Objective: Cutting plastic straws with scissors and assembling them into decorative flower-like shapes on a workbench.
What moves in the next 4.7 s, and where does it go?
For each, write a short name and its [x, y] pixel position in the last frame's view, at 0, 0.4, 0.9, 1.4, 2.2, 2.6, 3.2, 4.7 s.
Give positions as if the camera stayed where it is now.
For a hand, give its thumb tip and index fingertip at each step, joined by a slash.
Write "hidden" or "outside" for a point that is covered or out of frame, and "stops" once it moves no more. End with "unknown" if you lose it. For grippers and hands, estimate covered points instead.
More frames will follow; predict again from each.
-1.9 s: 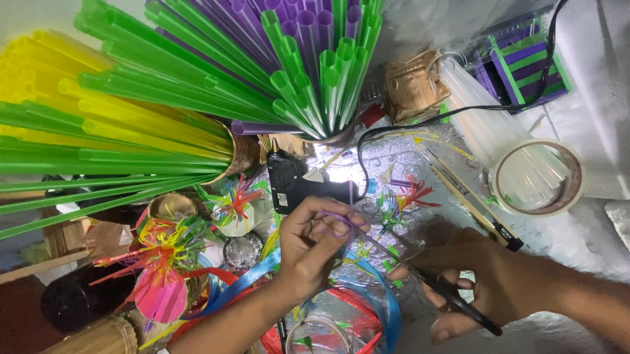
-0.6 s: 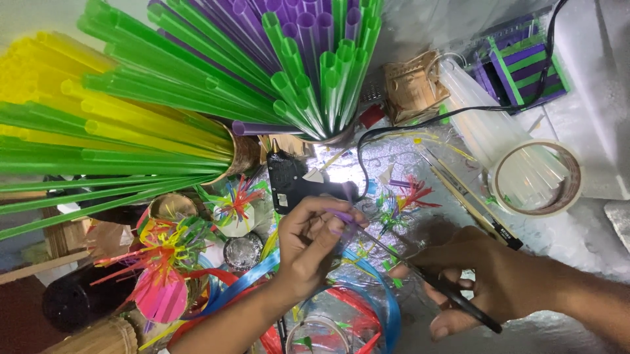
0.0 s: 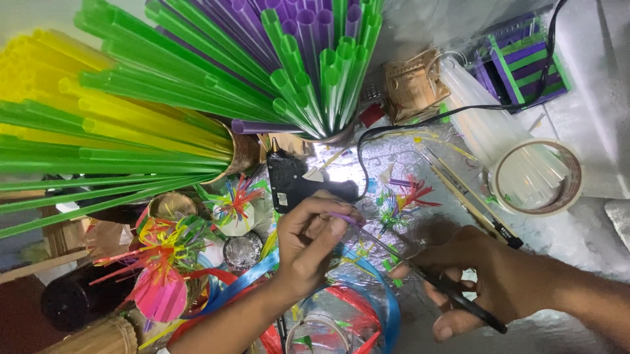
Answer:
fringed purple straw piece: [343, 217] [343, 219] [346, 222] [354, 227] [358, 224] [365, 223] stops
left hand: [343, 222]/[350, 213] [341, 222]/[350, 212] [340, 221]/[351, 215] [347, 223]/[349, 217] [348, 220]/[348, 215] [354, 221]/[354, 217] stops
right hand: [431, 334]/[392, 271] [430, 333]/[393, 275] [441, 334]/[395, 276] [447, 334]/[397, 277] [447, 329]/[397, 275] [448, 329]/[398, 275] [449, 330]/[396, 277] [441, 324]/[395, 275]

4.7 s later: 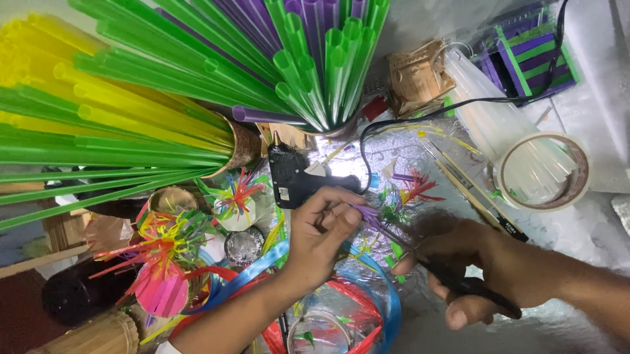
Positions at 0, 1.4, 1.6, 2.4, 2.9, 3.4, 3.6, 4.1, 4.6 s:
black-handled scissors: [433, 267] [428, 264] [428, 263] [425, 263] [434, 275] [469, 247] [453, 226] [449, 229] [454, 226]
fringed purple straw piece: [367, 213] [370, 216] [370, 216] [369, 215] [356, 208] [352, 209] [372, 227] [379, 241] [391, 241]
left hand: [356, 212]/[361, 206] [364, 213]/[367, 206] [363, 213]/[367, 205] [366, 216]/[369, 209] [349, 210]/[350, 202] [345, 210]/[350, 200] [364, 223]/[371, 215] [376, 232]/[381, 226] [384, 235]/[389, 228]
right hand: [443, 320]/[397, 271] [440, 314]/[394, 267] [438, 316]/[394, 268] [438, 310]/[393, 267] [448, 331]/[393, 276] [441, 310]/[445, 271] [413, 275]/[415, 240] [402, 262]/[409, 256] [402, 280]/[416, 238]

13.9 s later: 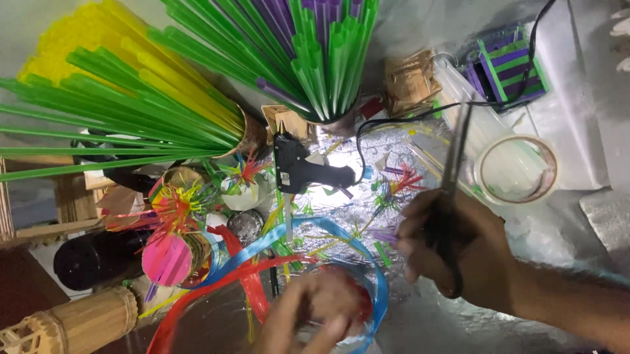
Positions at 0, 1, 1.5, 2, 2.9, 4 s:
black-handled scissors: [446, 206] [432, 257] [410, 276] [414, 270] stops
fringed purple straw piece: [385, 235] [338, 217] [331, 212] [341, 209] stops
left hand: [350, 297]/[347, 256] [333, 216]/[342, 215] [326, 215]/[335, 215] [335, 211]/[342, 211] stops
right hand: [400, 246]/[412, 221] [409, 284]/[404, 248] [420, 329]/[397, 287] [416, 320]/[392, 283] stops

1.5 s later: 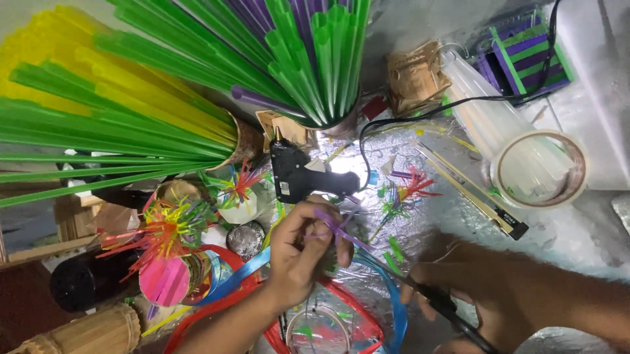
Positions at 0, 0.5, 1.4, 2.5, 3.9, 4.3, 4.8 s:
fringed purple straw piece: [333, 225] [344, 219] [343, 218] [342, 217] [343, 216] [338, 216] [335, 223]
left hand: [327, 229]/[337, 228] [337, 222]/[345, 222] [336, 219]/[344, 218] [336, 218]/[344, 217] [336, 218]/[344, 216] [328, 223]/[346, 205] [358, 241]/[353, 218]
right hand: outside/[409, 303] [431, 342]/[403, 298] [432, 340]/[405, 299] [432, 337]/[402, 294] [427, 334]/[402, 296] [426, 332]/[402, 293] [421, 334]/[399, 291]

